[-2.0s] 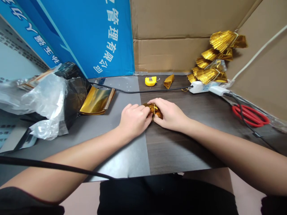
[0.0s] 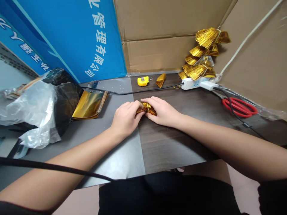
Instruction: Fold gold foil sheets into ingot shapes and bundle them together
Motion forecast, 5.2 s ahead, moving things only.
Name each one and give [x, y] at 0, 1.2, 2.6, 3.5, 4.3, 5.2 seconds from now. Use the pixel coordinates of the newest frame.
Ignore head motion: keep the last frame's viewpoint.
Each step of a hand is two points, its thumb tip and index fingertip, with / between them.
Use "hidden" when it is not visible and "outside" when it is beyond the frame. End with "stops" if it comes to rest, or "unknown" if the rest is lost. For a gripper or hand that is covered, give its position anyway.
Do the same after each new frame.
pleated gold foil ingot: [148, 108] [148, 109] [148, 106] [151, 112] stops
right hand: [147, 112]/[140, 102] [146, 114]/[139, 101] [147, 110]/[147, 103] [153, 105]/[149, 108] [151, 107]/[152, 108] [150, 105]/[150, 107]

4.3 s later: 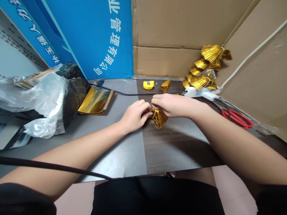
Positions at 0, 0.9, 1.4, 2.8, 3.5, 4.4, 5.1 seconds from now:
pleated gold foil ingot: [157, 115] [156, 116] [154, 116] [153, 113] [154, 114] [151, 112] [152, 112]
left hand: [150, 112]/[148, 115] [149, 112]/[149, 113] [146, 112]/[147, 112] [144, 113]/[144, 113] [146, 113]/[146, 115] [149, 116]/[144, 112] [151, 120]/[149, 102]
right hand: [156, 110]/[157, 111] [155, 107]/[155, 109] [155, 108]/[155, 109] [154, 127]/[147, 108] [155, 126]/[146, 108] [153, 118]/[146, 105] [154, 116]/[148, 102]

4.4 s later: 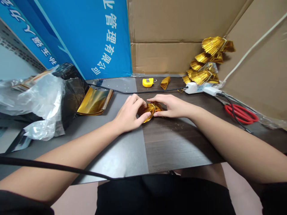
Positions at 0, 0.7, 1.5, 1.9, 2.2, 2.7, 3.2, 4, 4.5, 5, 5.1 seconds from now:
pleated gold foil ingot: [152, 110] [152, 110] [152, 108] [147, 106] stops
left hand: [149, 114]/[144, 110] [151, 118]/[148, 100] [151, 114]/[147, 99] [145, 111]/[140, 105] [144, 110]/[139, 106] stops
right hand: [154, 116]/[146, 103] [154, 113]/[148, 99] [151, 113]/[150, 99] [153, 110]/[155, 104] [152, 109]/[156, 107] [152, 109]/[154, 109] stops

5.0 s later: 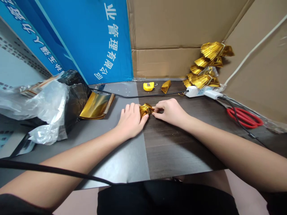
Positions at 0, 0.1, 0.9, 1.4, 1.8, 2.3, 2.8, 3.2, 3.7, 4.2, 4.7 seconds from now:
right hand: [155, 113]/[157, 115] [155, 113]/[156, 115] [152, 112]/[155, 112] [153, 112]/[154, 112] [152, 112]/[154, 113] [153, 110]/[154, 112] [154, 111]/[154, 113] [150, 110]/[145, 105] [152, 117]/[146, 110] [151, 116]/[143, 107] [150, 117]/[143, 108]

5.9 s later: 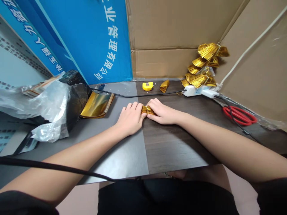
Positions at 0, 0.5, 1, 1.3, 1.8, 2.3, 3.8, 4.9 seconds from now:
pleated gold foil ingot: [147, 110] [149, 109] [146, 104] [145, 105] [144, 108] [143, 107] [144, 107] [146, 107]
left hand: [144, 113]/[142, 110] [146, 111]/[145, 100] [145, 107]/[142, 107] [144, 108]/[142, 110] [138, 104]/[137, 107] [137, 104]/[135, 106] [141, 111]/[140, 113] [141, 109]/[140, 111]
right hand: [147, 115]/[149, 114] [149, 115]/[152, 111] [147, 105]/[145, 106] [146, 106]/[145, 106] [143, 109]/[140, 100] [144, 107]/[149, 104] [146, 113]/[141, 101] [147, 112]/[146, 107]

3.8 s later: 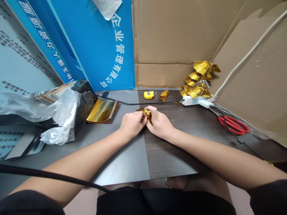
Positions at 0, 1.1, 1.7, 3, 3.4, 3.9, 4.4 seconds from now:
pleated gold foil ingot: [146, 114] [148, 114] [148, 111] [148, 111] [162, 106] [164, 110] [167, 108]
left hand: [143, 118]/[142, 120] [143, 116]/[142, 118] [145, 115]/[145, 115] [144, 115]/[142, 117] [144, 120]/[143, 122] [144, 120]/[143, 122] [120, 115]/[112, 109]
right hand: [148, 120]/[144, 109] [149, 119]/[148, 114] [149, 111]/[155, 106] [149, 112]/[153, 109] [165, 109]/[165, 100] [160, 116]/[157, 107] [163, 113]/[162, 107]

